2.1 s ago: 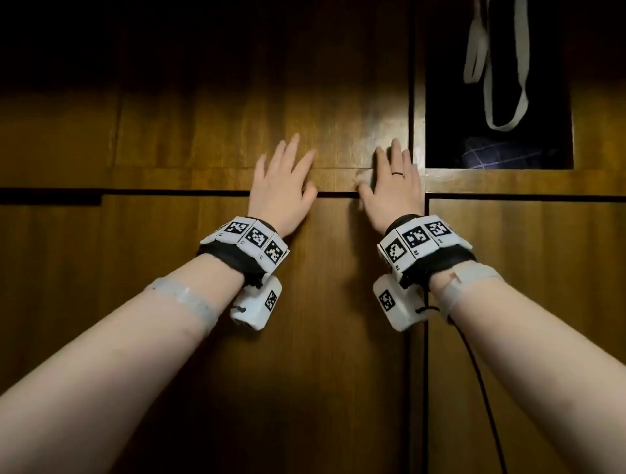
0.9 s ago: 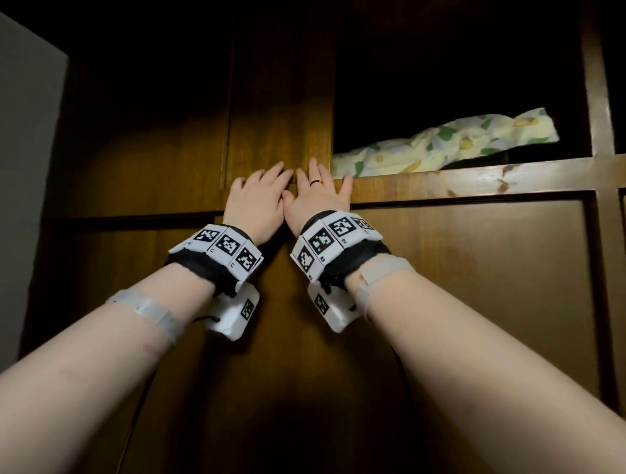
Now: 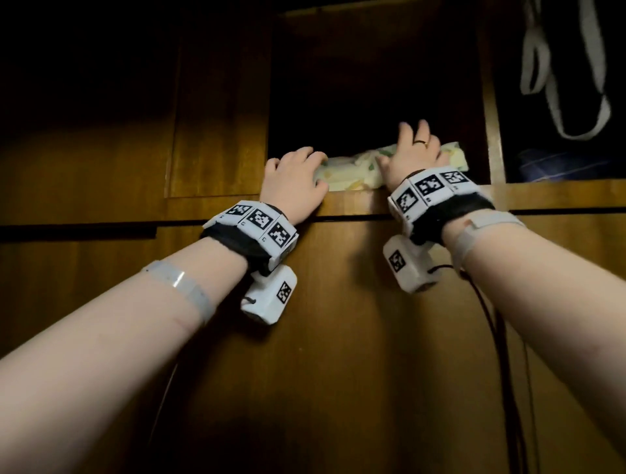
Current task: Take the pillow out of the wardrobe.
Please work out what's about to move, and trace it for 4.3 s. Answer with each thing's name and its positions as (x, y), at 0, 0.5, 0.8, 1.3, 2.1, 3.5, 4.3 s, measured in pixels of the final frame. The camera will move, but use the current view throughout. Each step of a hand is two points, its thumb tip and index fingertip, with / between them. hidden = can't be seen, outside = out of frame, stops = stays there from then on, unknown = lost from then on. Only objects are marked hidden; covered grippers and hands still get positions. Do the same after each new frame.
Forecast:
wooden sliding wardrobe door: (223, 112) (223, 112) (223, 112) (223, 112) (223, 112) (223, 112) (166, 83)
yellow floral pillow: (367, 168) (352, 151) (343, 139) (281, 158) (339, 241) outside (113, 438)
left hand: (323, 176)/(325, 153) (353, 171)/(326, 119) (278, 164)/(261, 152) (214, 201)/(191, 190) (237, 189)/(216, 212) (83, 322)/outside (83, 331)/(100, 260)
right hand: (383, 155)/(404, 121) (383, 135)/(376, 137) (333, 165)/(344, 89) (369, 166)/(372, 158) (412, 328)/(403, 311) (355, 465)/(380, 408) (204, 223)/(221, 187)

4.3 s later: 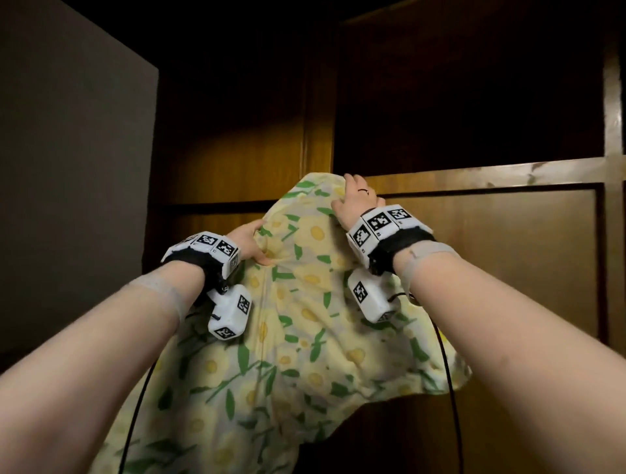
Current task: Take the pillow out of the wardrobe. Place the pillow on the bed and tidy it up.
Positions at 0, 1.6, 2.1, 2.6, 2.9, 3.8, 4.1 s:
wooden sliding wardrobe door: (321, 103) hidden hidden (443, 88) (473, 107) hidden hidden
yellow floral pillow: (284, 337) (410, 339) (454, 353) (475, 364) (479, 403) hidden hidden
left hand: (270, 268)/(269, 226) (389, 254)/(397, 216) (434, 267)/(433, 224) (466, 274)/(456, 216) (461, 310)/(432, 279) outside unknown

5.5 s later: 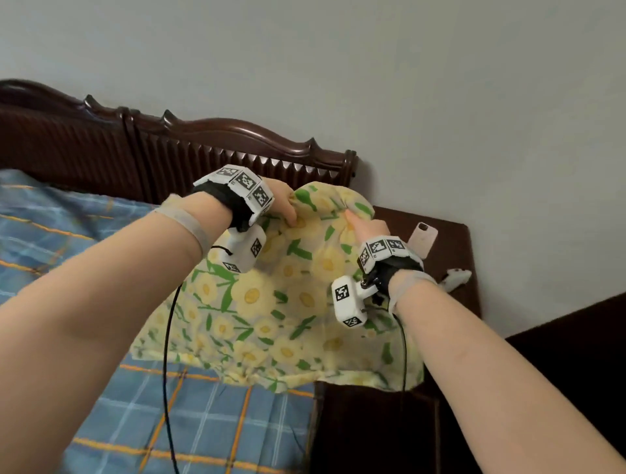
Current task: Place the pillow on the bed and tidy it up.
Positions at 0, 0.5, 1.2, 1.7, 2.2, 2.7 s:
yellow floral pillow: (284, 298) (253, 233) (241, 243) (239, 242) (225, 246) (222, 245)
left hand: (299, 229)/(295, 223) (238, 215)/(239, 201) (209, 260)/(177, 271) (193, 251)/(178, 256) (182, 266)/(156, 260) (211, 264)/(229, 248)
right hand: (347, 209)/(362, 228) (288, 218)/(297, 192) (286, 239)/(291, 213) (292, 223)/(285, 216) (269, 235)/(272, 210) (259, 261)/(259, 244)

